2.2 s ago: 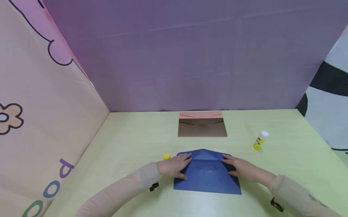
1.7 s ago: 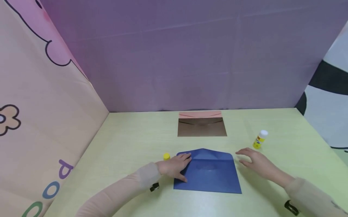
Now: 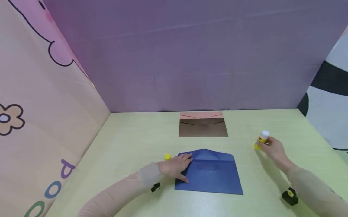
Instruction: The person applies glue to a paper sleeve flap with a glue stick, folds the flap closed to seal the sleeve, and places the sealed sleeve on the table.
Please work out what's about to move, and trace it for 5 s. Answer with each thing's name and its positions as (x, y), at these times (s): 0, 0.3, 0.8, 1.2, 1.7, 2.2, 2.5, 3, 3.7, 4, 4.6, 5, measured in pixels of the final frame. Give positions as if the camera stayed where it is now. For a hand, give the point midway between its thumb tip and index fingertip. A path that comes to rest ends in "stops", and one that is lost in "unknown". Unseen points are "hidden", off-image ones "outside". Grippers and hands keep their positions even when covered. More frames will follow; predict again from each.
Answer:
yellow glue stick: (262, 140) (262, 139) (254, 139) (246, 138) (233, 144) (221, 147) (212, 151) (204, 156) (200, 160) (201, 159) (210, 159) (216, 159)
right hand: (260, 139) (259, 139) (254, 138) (246, 139) (233, 143) (219, 144) (211, 150) (202, 157) (198, 160) (198, 161) (208, 161) (214, 162)

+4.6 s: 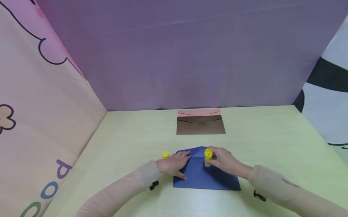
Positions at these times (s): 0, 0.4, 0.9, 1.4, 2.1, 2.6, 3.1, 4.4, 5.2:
yellow glue stick: (208, 157) (214, 158) (215, 157) (222, 158) (223, 161) (226, 153) (244, 140) (256, 139) (256, 139)
right hand: (206, 159) (211, 160) (213, 160) (221, 159) (227, 158) (226, 154) (244, 140) (256, 138) (264, 133)

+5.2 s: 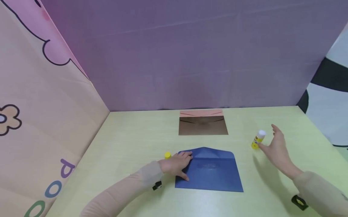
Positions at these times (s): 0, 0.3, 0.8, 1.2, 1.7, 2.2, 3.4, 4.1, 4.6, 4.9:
right hand: (267, 134) (252, 136) (227, 155) (225, 161) (223, 160) (222, 166) (204, 171) (203, 177) (205, 177) (212, 176)

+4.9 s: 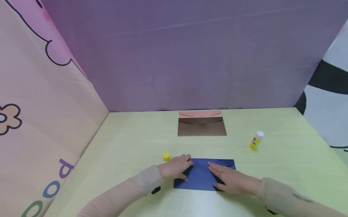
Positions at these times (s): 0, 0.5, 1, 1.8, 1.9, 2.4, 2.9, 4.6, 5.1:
blue paper envelope: (207, 174) (207, 174) (207, 174) (207, 174) (207, 174) (207, 174) (208, 172) (203, 133) (202, 134)
left hand: (192, 173) (192, 173) (191, 174) (182, 167) (180, 167) (177, 169) (178, 170) (181, 133) (180, 133)
right hand: (211, 176) (217, 174) (220, 173) (236, 164) (239, 164) (242, 167) (240, 169) (227, 131) (227, 131)

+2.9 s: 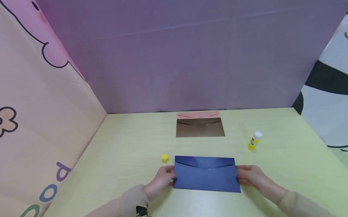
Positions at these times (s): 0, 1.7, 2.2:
blue paper envelope: (206, 173) (201, 134) (201, 135)
left hand: (176, 171) (179, 135) (179, 134)
right hand: (238, 170) (225, 132) (225, 131)

